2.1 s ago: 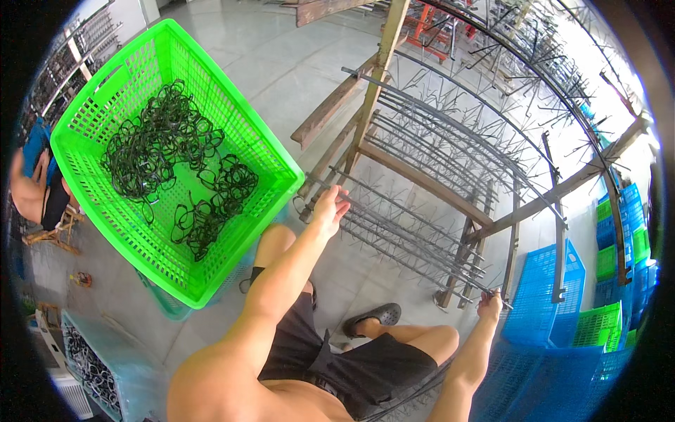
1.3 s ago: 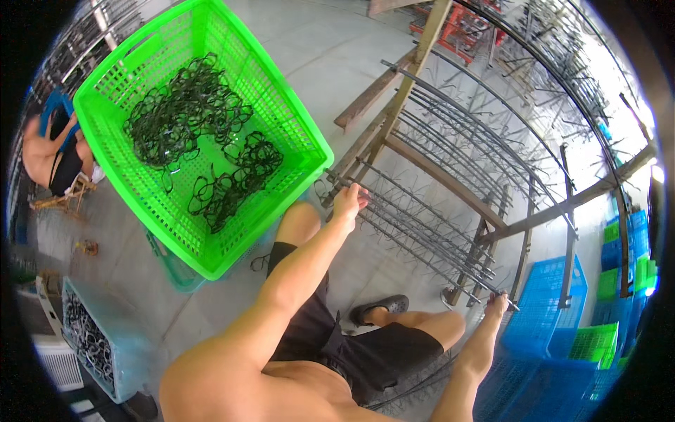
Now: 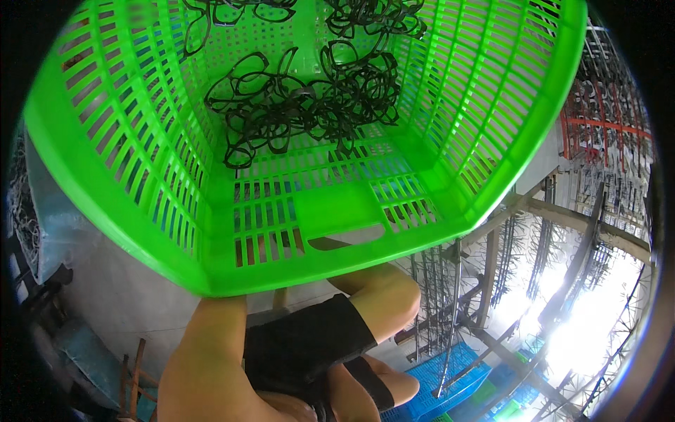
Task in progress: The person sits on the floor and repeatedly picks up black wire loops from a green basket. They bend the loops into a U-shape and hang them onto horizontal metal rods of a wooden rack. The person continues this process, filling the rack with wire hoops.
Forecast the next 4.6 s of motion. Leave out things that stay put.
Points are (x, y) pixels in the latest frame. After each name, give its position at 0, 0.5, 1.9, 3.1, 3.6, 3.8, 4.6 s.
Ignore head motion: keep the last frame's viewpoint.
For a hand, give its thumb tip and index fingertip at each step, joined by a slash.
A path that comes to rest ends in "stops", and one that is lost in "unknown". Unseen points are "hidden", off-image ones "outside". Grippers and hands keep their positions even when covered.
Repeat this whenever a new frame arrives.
green plastic basket: (301, 95) (301, 95) outside (276, 7) (290, 5) outside (309, 5)
left hand: (277, 209)/(271, 196) (242, 306)/(243, 271) unknown
right hand: (322, 335)/(316, 335) (320, 300)/(314, 299) (227, 257)/(236, 224) (228, 279)/(230, 253) (228, 278)/(229, 255) (230, 275)/(230, 253) (409, 218)/(396, 170)

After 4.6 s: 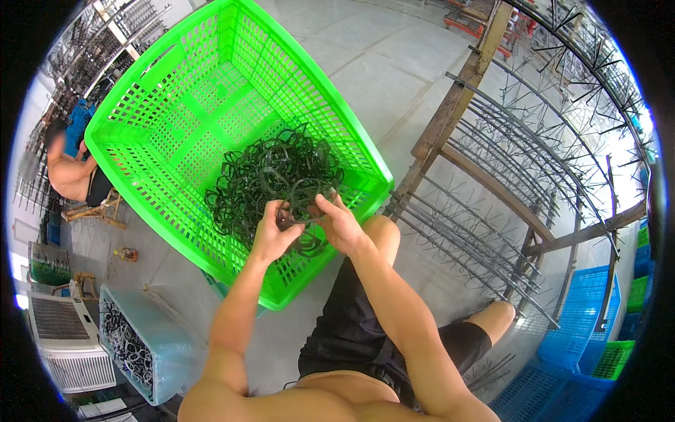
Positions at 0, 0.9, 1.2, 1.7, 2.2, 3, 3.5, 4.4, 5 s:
bunch of black eyeglass frames: (295, 203) (287, 208) (275, 206) (310, 200) (310, 272) (403, 314) (467, 330) (464, 317) (467, 317)
black eyeglass frame: hidden (346, 200) (354, 186) (440, 311) (425, 277) (453, 323) (552, 305) stops
left hand: (301, 224)/(285, 203) (296, 221)/(288, 226) (278, 224)/(271, 227) (303, 208)/(297, 211) (324, 256)/(329, 248) (419, 311)/(425, 305) (467, 310)/(465, 313) (459, 305)/(459, 307) (463, 303)/(463, 307)
right hand: (321, 197)/(324, 187) (336, 197)/(343, 189) (339, 199)/(362, 183) (448, 316)/(451, 298) (439, 283)/(444, 260) (461, 328)/(466, 314) (557, 319)/(554, 315) (550, 313)/(549, 308) (554, 313)/(550, 308)

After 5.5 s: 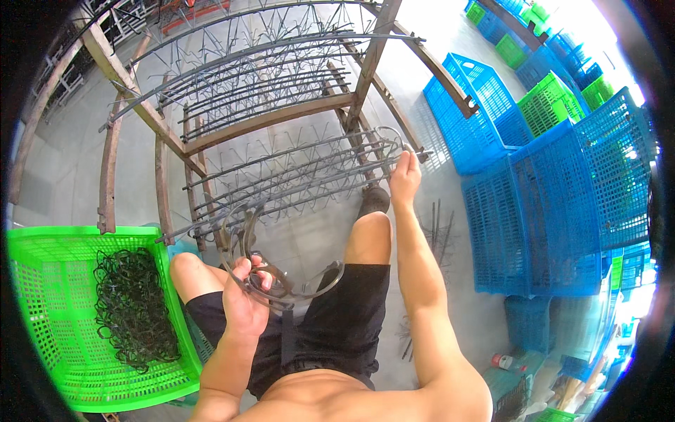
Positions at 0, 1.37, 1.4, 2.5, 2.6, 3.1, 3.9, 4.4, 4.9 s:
bunch of black eyeglass frames: (269, 264) (241, 262) (242, 262) (260, 264) (262, 264) (265, 266) (263, 270) (257, 266) (255, 284)
black eyeglass frame: hidden (267, 291) (268, 290) (366, 160) (366, 160) (356, 160) (362, 154) (355, 158) (355, 158)
left hand: (241, 262)/(250, 263) (232, 267)/(243, 263) (234, 267)/(243, 263) (259, 284)/(260, 275) (260, 282)/(261, 275) (264, 284)/(263, 276) (260, 284)/(261, 277) (263, 284)/(260, 278) (261, 296)/(256, 290)
right hand: (406, 152)/(398, 159) (296, 299)/(288, 286) (295, 299)/(287, 287) (374, 162)/(369, 158) (374, 161)/(366, 158) (363, 163)/(355, 159) (367, 161)/(363, 155) (293, 264)/(291, 227) (278, 269)/(274, 231)

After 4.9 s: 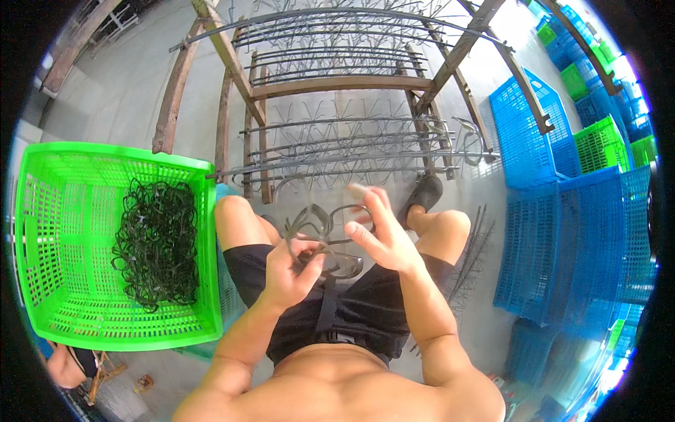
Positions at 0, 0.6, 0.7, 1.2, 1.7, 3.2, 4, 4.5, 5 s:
bunch of black eyeglass frames: (319, 241) (306, 231) (295, 238) (293, 229) (298, 228) (302, 219) (273, 237) (292, 233) (292, 234)
black eyeglass frame: hidden (328, 237) (331, 210) (406, 142) (407, 140) (398, 144) stops
black eyeglass frame: hidden hidden hidden hidden hidden (321, 206) (359, 147) (363, 140) (355, 140)
left hand: (321, 255)/(317, 247) (298, 244)/(313, 239) (291, 243)/(305, 238) (290, 239)/(296, 227) (294, 240)/(301, 230) (293, 233)/(301, 206) (293, 253)/(287, 247) (299, 255)/(301, 255) (295, 248)/(302, 252)
right hand: (349, 230)/(352, 191) (325, 247)/(323, 219) (357, 221)/(354, 201) (417, 147)/(411, 141) (416, 145)/(410, 137) (357, 208)/(371, 184) (370, 155)/(381, 138) (376, 144)/(376, 139) (366, 145)/(364, 135)

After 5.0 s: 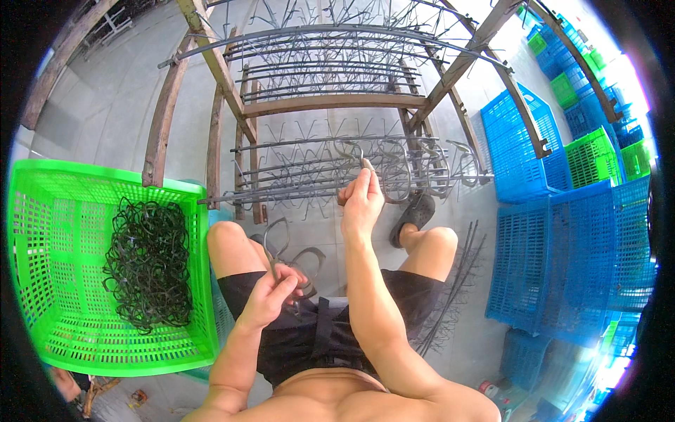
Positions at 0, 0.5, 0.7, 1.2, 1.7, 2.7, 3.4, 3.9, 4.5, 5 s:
black eyeglass frame: hidden hidden hidden hidden (297, 274) (300, 173) (297, 178) stops
black eyeglass frame: hidden hidden hidden hidden (264, 276) (221, 207) (248, 236) (263, 179) (264, 177) (253, 178)
left hand: (293, 278)/(299, 282) (287, 270)/(288, 274) (288, 268)/(290, 277) (287, 270)/(288, 272) (269, 277)/(266, 274) (223, 224)/(218, 208) (233, 248)/(233, 239) (230, 190)/(233, 182) (236, 189)/(242, 187) (228, 193)/(237, 193)
right hand: (363, 171)/(360, 160) (351, 171)/(354, 160) (348, 171)/(350, 159) (353, 183)/(361, 169) (299, 266)/(300, 259) (302, 172)/(309, 161) (295, 206)/(310, 179) (268, 191)/(273, 179) (268, 182)/(273, 171) (250, 186)/(257, 173)

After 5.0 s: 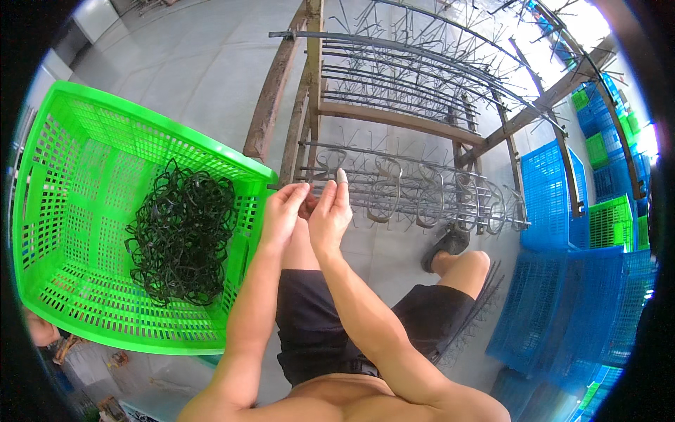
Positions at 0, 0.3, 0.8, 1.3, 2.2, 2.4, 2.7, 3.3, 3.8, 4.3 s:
black eyeglass frame: hidden hidden hidden hidden (515, 236) (555, 233) (533, 221) (535, 219) (534, 215) (529, 215)
left hand: (305, 186)/(312, 188) (318, 187)/(322, 194) (318, 178)/(334, 186) (230, 238)/(218, 230) (227, 202)/(206, 194) (214, 196)/(200, 193) (185, 189)/(176, 190) (195, 215)/(191, 207) (196, 221)/(196, 216) (177, 222)/(179, 212)
right hand: (331, 185)/(337, 174) (340, 189)/(346, 175) (336, 257)/(347, 242) (334, 284)/(338, 273) (518, 239)/(516, 233) (550, 247)/(548, 244) (527, 233)/(525, 230) (525, 224)/(523, 219) (523, 216)/(517, 212) (517, 214)/(513, 208)

